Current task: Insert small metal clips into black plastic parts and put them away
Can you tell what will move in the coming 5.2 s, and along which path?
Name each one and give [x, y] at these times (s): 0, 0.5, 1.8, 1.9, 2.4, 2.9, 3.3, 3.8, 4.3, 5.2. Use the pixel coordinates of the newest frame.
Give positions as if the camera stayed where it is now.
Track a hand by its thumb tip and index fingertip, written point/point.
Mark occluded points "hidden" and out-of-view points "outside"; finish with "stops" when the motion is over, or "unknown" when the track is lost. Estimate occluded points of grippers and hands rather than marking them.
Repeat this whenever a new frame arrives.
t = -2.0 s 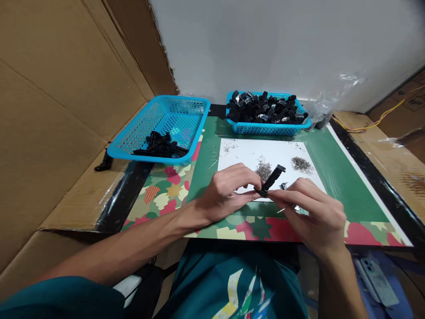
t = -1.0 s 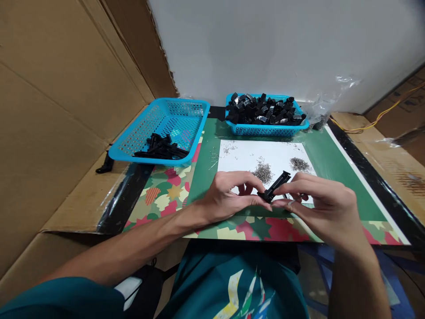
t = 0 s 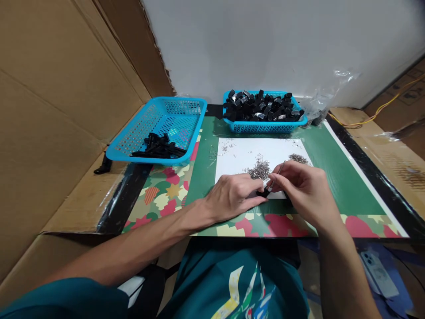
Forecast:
long black plastic part: [266, 191] [270, 181] [267, 182] [267, 181] [265, 185] [264, 188] [263, 188] [264, 187] [264, 189] [264, 192]
thin metal pin tool: hidden hidden hidden hidden hidden hidden [278, 165] [278, 166] [275, 166] [264, 167]
left hand: [265, 199]/[260, 193] [265, 195]/[258, 197] [253, 187]/[258, 194] [252, 187]/[256, 193] [266, 193]/[260, 190] [263, 196]/[258, 194] [266, 196]/[258, 196] [269, 196]/[256, 200] stops
right hand: [268, 174]/[272, 182] [275, 181]/[275, 187] [270, 185]/[271, 190] [270, 185]/[272, 189] [272, 172]/[275, 179] [267, 173]/[272, 181] [266, 175]/[269, 183] [266, 176]/[271, 184] [268, 175]/[271, 184] [263, 175]/[267, 190]

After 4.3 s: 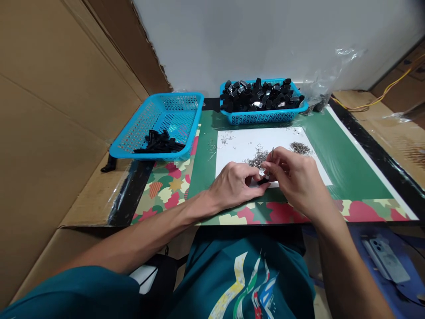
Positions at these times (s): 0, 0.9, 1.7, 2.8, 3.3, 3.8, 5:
long black plastic part: [263, 177] [262, 180] [265, 179] [264, 172] [262, 175] [259, 177] [272, 163]
thin metal pin tool: [273, 153] [262, 156] [266, 158] [285, 152] [290, 147] [293, 147] [286, 175]
left hand: [266, 184]/[255, 189] [267, 183]/[257, 191] [270, 185]/[255, 192] [264, 179]/[266, 172] [265, 166]/[265, 169] [264, 161]/[259, 170] [256, 170]/[264, 163]
right hand: [266, 164]/[269, 172] [261, 164]/[266, 178] [263, 166]/[269, 180] [277, 152]/[278, 159] [284, 142]/[281, 150] [284, 147]/[281, 157] [282, 172]/[281, 175]

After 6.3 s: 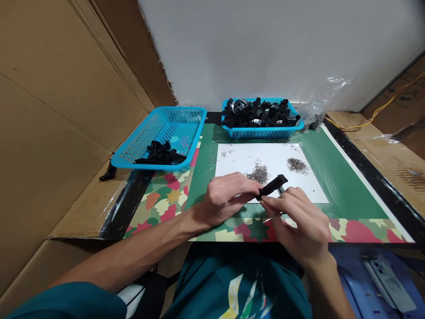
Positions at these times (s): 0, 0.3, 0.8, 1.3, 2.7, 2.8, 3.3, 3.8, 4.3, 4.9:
long black plastic part: [272, 186] [272, 186] [272, 182] [270, 181] [273, 185] [275, 184] [261, 183] [263, 185] [267, 188] [268, 190]
thin metal pin tool: [272, 217] [277, 215] [289, 205] [295, 199] [295, 232] [296, 229] [293, 206] [291, 192] [291, 190] [298, 171]
left hand: [259, 197]/[264, 197] [259, 201]/[265, 199] [262, 188]/[264, 181] [262, 188]/[263, 183] [260, 196]/[264, 197] [261, 195]/[265, 193] [255, 188]/[259, 182] [254, 189]/[259, 184] [262, 194]/[261, 187] [260, 195]/[260, 191]
right hand: [268, 204]/[264, 208] [270, 201]/[266, 202] [278, 197]/[270, 185] [283, 186]/[277, 185] [271, 201]/[266, 202] [270, 203]/[266, 197] [285, 191]/[274, 189] [302, 192]/[292, 191] [296, 186]/[287, 189] [294, 182]/[296, 183]

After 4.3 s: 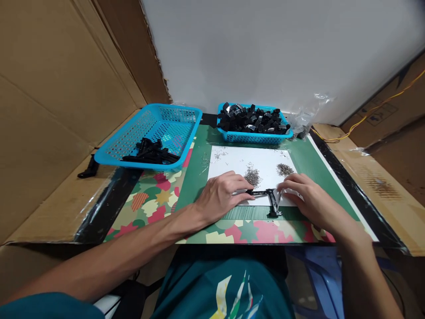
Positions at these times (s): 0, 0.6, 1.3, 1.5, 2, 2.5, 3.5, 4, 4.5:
long black plastic part: [258, 192] [259, 194] [246, 160] [247, 156] [245, 155] [244, 162] [238, 164] [232, 185] [235, 184]
thin metal pin tool: [280, 195] [287, 177] [304, 184] [286, 172] [269, 132] [259, 160] [256, 158] [248, 168] [251, 173]
left hand: [254, 198]/[253, 191] [251, 199]/[252, 194] [244, 166]/[237, 164] [245, 160]/[237, 157] [237, 164]/[237, 158] [232, 170]/[239, 169] [234, 165]/[236, 166] [238, 166]/[239, 183] [236, 162]/[239, 180]
right hand: [285, 191]/[277, 194] [284, 187]/[285, 188] [299, 184]/[295, 189] [275, 178]/[273, 179] [264, 131]/[261, 142] [250, 161]/[246, 161] [251, 161]/[248, 159] [242, 173]/[236, 168] [246, 173]/[243, 173]

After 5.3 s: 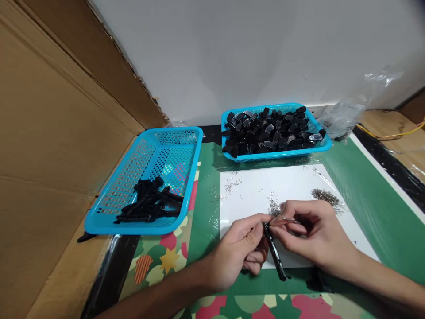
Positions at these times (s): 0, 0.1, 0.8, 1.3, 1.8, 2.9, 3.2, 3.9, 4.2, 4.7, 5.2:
long black plastic part: [274, 252] [275, 251] [292, 251] [279, 217] [284, 186] [284, 188] [283, 188] [287, 179] [286, 167] [282, 85] hidden
thin metal pin tool: [284, 222] [285, 222] [284, 231] hidden hidden [299, 180] [298, 182] [346, 149] [342, 144] [329, 151] [329, 152]
left hand: [269, 223]/[280, 228] [268, 222]/[279, 225] [277, 238]/[280, 229] [269, 213]/[265, 208] [274, 186]/[281, 179] [282, 193]/[281, 197] [279, 192]/[283, 194] [275, 186]/[279, 179] [281, 174]/[283, 163] [283, 84]/[282, 86] [287, 92]/[288, 92]
right hand: [270, 229]/[289, 241] [273, 226]/[286, 241] [283, 233]/[268, 233] [304, 181]/[285, 183] [311, 164]/[307, 169] [293, 175]/[296, 181] [293, 178]/[298, 185] [350, 147]/[339, 147] [343, 150]/[332, 150] [331, 154]/[314, 153] [329, 154]/[327, 167]

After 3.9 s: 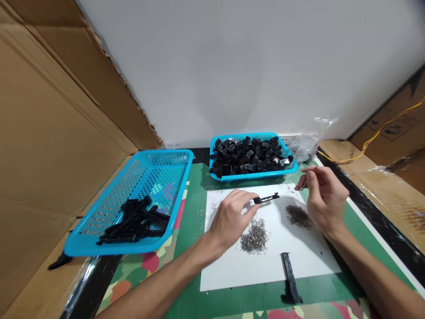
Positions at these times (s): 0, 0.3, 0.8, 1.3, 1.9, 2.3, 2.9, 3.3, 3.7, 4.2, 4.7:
long black plastic part: [266, 198] [262, 188] [260, 123] hidden hidden hidden hidden hidden hidden hidden hidden
long black plastic part: [289, 277] [289, 277] [289, 277] [289, 277] [289, 277] [295, 280] [250, 208] [239, 201] [236, 204] stops
thin metal pin tool: [305, 174] [304, 170] [296, 175] [297, 175] [298, 189] [289, 246] [279, 199] [262, 207] [262, 209] [272, 207] [275, 205]
left hand: [257, 205]/[260, 198] [258, 194]/[260, 185] [261, 122]/[260, 123] [264, 128]/[265, 127] [246, 214]/[250, 216] [271, 274]/[267, 262] [249, 205]/[245, 211] [237, 206]/[243, 206] [237, 207]/[244, 208] [239, 210]/[248, 210] [240, 210]/[249, 212]
right hand: [308, 172]/[302, 172] [305, 174]/[298, 174] [296, 177]/[285, 177] [296, 177]/[297, 188] [293, 192]/[300, 200] [297, 261]/[290, 268] [272, 201]/[272, 205] [260, 214]/[260, 217] [260, 215]/[260, 216] [265, 211]/[267, 214] [272, 208]/[271, 208]

